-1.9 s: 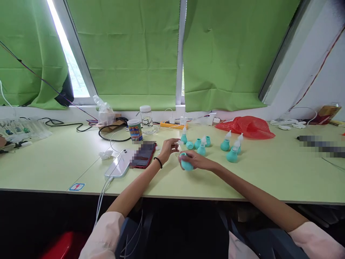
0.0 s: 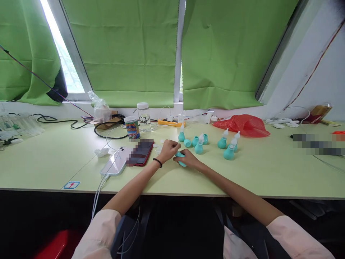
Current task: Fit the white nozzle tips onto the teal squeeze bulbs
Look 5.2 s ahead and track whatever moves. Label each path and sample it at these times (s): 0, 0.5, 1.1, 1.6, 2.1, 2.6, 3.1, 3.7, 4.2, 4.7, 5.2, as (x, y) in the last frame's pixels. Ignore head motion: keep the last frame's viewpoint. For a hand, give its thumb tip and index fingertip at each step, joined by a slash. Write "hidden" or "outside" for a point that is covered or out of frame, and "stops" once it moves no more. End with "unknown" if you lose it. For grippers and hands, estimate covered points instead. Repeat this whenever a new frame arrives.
teal squeeze bulb: (181, 159) (180, 153) (181, 156) (184, 158) (187, 149) (184, 152) (182, 151) (182, 151) (183, 153) stops
translucent white nozzle: (176, 151) (175, 147) (175, 151) (176, 151) (186, 137) (179, 143) (178, 144) (177, 143) (179, 144) (179, 144) (179, 142)
left hand: (179, 146)/(174, 152) (175, 141)/(172, 149) (177, 145)/(175, 152) (180, 143)/(175, 152) (175, 144)/(177, 138) (176, 145)/(179, 139) (174, 143)/(175, 139) (174, 137)/(175, 134) (177, 137)/(178, 138) (176, 140)/(178, 140) (177, 135)/(181, 136)
right hand: (174, 158)/(180, 161) (178, 156)/(178, 150) (177, 161)/(181, 161) (177, 158)/(180, 159) (185, 143)/(186, 147) (178, 149)/(181, 152) (179, 151)/(184, 155) (179, 152)/(184, 156) (179, 150)/(182, 155) (181, 149)/(182, 155) (180, 147)/(180, 151)

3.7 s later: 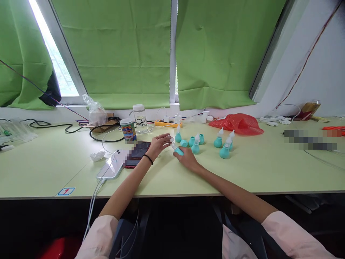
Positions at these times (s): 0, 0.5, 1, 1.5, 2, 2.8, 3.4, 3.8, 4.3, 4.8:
teal squeeze bulb: (179, 152) (180, 154) (181, 156) (181, 154) (180, 152) (182, 150) (178, 152) (177, 154) (186, 149) (208, 148)
translucent white nozzle: (174, 144) (175, 144) (175, 145) (175, 143) (175, 142) (176, 138) (176, 138) (176, 141) (187, 137) (206, 141)
left hand: (170, 138)/(171, 135) (173, 138)/(174, 139) (172, 141)/(175, 141) (173, 136)/(177, 137) (173, 137)/(176, 138) (172, 135)/(178, 135) (173, 136)/(177, 137) (174, 137)/(177, 138) (166, 133)/(170, 133) (155, 138)/(160, 138)
right hand: (175, 153)/(180, 156) (175, 151)/(179, 156) (177, 150)/(178, 155) (176, 148)/(176, 152) (174, 146)/(176, 149) (180, 142)/(178, 150) (178, 142)/(174, 149) (173, 148)/(172, 149) (183, 144)/(185, 146) (203, 147)/(205, 143)

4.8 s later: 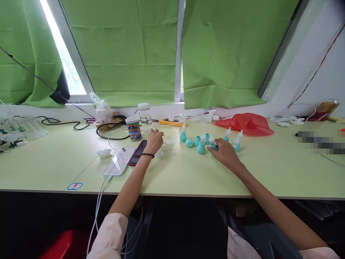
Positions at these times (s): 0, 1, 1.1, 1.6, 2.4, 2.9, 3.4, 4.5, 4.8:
translucent white nozzle: (212, 141) hidden hidden (220, 141) stops
translucent white nozzle: hidden hidden hidden (170, 145) (177, 151) stops
left hand: (160, 137)/(165, 136) (160, 149)/(165, 148) (163, 146)/(167, 144) (170, 147)/(171, 144) (177, 156)/(177, 153) stops
right hand: (208, 146)/(211, 143) (211, 144)/(214, 132) (210, 143)/(214, 133) (174, 155)/(174, 153) (177, 153)/(177, 152) (177, 152)/(178, 151) stops

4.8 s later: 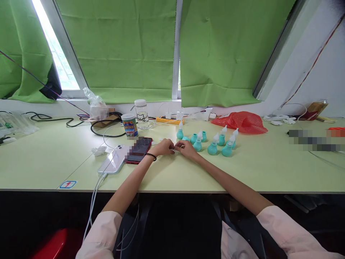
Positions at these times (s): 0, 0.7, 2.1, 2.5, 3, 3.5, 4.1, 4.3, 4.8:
teal bulb with white nozzle: (198, 144) (198, 144) (198, 144) (198, 144) (198, 144) (198, 144) (201, 143) (204, 145) (211, 157)
translucent white nozzle: (175, 149) (175, 148) (175, 145) (177, 145) (176, 143) (174, 137) stops
left hand: (173, 153)/(174, 151) (174, 151)/(175, 149) (176, 148)/(177, 145) (177, 147)/(176, 144) (178, 144)/(179, 142) (175, 137)/(176, 135) stops
right hand: (175, 147)/(175, 148) (174, 147)/(176, 152) (175, 144)/(175, 147) (175, 141)/(176, 146) (177, 141)/(176, 144) (182, 139)/(180, 134) (184, 145)/(182, 141) (189, 144)/(182, 140) (191, 146)/(186, 138)

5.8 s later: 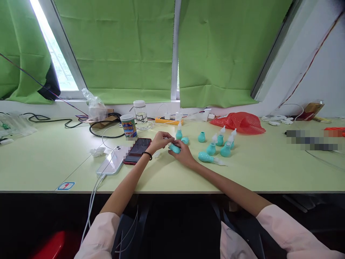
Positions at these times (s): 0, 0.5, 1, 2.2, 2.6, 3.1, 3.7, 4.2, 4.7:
teal squeeze bulb: (175, 148) (176, 148) (178, 147) (179, 144) (177, 147) (177, 147) (178, 147) (178, 149) (180, 153)
left hand: (174, 139)/(173, 141) (170, 135)/(170, 143) (172, 141)/(170, 145) (171, 135)/(168, 141) (170, 137)/(168, 144) (167, 138)/(168, 144) (168, 138)/(165, 144) (170, 139)/(165, 145) (172, 140)/(166, 146)
right hand: (170, 151)/(171, 142) (172, 151)/(172, 146) (173, 147)/(174, 143) (173, 144)/(177, 141) (172, 147)/(176, 142) (174, 147)/(174, 144) (173, 148)/(174, 147) (171, 151)/(176, 150) (174, 152)/(177, 153)

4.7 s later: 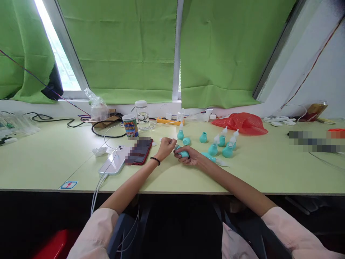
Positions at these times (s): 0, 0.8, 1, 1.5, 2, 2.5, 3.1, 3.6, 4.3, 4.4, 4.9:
teal squeeze bulb: (182, 153) (182, 147) (185, 144) (184, 145) (183, 145) (183, 146) (182, 147) (182, 149) (188, 152) (188, 152) (192, 161)
translucent white nozzle: (175, 147) (175, 140) (180, 136) (181, 136) (181, 137) (179, 140) (176, 143) (177, 142) (179, 144) (179, 145) (181, 152)
left hand: (174, 140)/(168, 146) (168, 133)/(170, 142) (165, 134)/(167, 136) (162, 139)/(161, 138) (159, 142)/(160, 141) (159, 144)/(162, 144) (175, 136)/(173, 135) (174, 138)/(174, 138) (176, 140)/(177, 141) (176, 140)/(177, 142) (177, 150)/(179, 149)
right hand: (176, 152)/(179, 153) (175, 147)/(177, 146) (180, 140)/(181, 143) (182, 140)/(182, 144) (181, 142)/(181, 146) (178, 145)/(180, 149) (176, 147)/(177, 149) (176, 147)/(179, 150) (181, 146)/(181, 150) (182, 146)/(182, 150) (183, 156)/(181, 157)

